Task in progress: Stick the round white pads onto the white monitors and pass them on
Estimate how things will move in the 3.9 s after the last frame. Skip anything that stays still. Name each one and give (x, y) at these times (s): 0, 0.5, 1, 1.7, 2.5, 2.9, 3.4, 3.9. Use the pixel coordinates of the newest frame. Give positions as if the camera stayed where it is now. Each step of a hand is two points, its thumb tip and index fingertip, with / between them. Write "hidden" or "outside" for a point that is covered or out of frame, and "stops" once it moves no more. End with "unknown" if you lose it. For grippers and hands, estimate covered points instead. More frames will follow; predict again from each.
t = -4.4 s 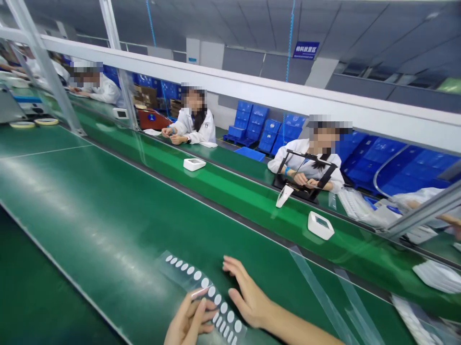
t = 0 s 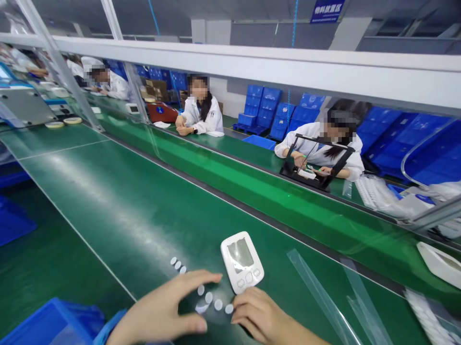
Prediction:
clear strip of white pads: (198, 287) (175, 298) (161, 291) (161, 290) (168, 300) (175, 294) (178, 286) (184, 287)
round white pad: hidden (221, 308) (244, 277) (243, 277) (243, 280) (247, 279) stops
left hand: (204, 321)/(218, 276) (221, 321)/(231, 344) (202, 301)/(202, 327) (202, 303)/(203, 327) (215, 300)/(219, 324) (219, 304)/(219, 329) (216, 300)/(224, 315) (213, 303)/(221, 310)
right hand: (236, 320)/(231, 323) (229, 322)/(224, 332) (243, 277)/(245, 285) (241, 280)/(242, 289) (242, 287)/(240, 290) (225, 314)/(224, 321) (233, 319)/(228, 324) (259, 272)/(257, 277)

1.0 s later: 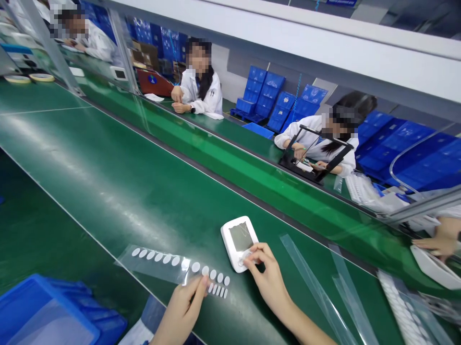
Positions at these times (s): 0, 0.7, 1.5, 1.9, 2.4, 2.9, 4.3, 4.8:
white monitor with grey screen: (240, 242) (240, 242) (240, 242) (240, 242) (240, 242) (240, 242) (236, 241) (282, 176)
clear strip of white pads: (176, 266) (176, 265) (189, 274) (195, 269) (195, 262) (198, 263) (216, 274) (209, 284)
left hand: (206, 277)/(205, 299) (206, 278)/(206, 299) (220, 276)/(222, 296) (224, 279)/(223, 301) (221, 276)/(226, 289) (216, 279)/(222, 285) (224, 279)/(229, 296) unknown
right hand: (246, 256)/(247, 263) (243, 259)/(244, 267) (245, 265)/(243, 268) (230, 288)/(229, 294) (238, 292)/(234, 296) (260, 252)/(258, 256) (255, 243)/(250, 240) (279, 176)/(280, 176)

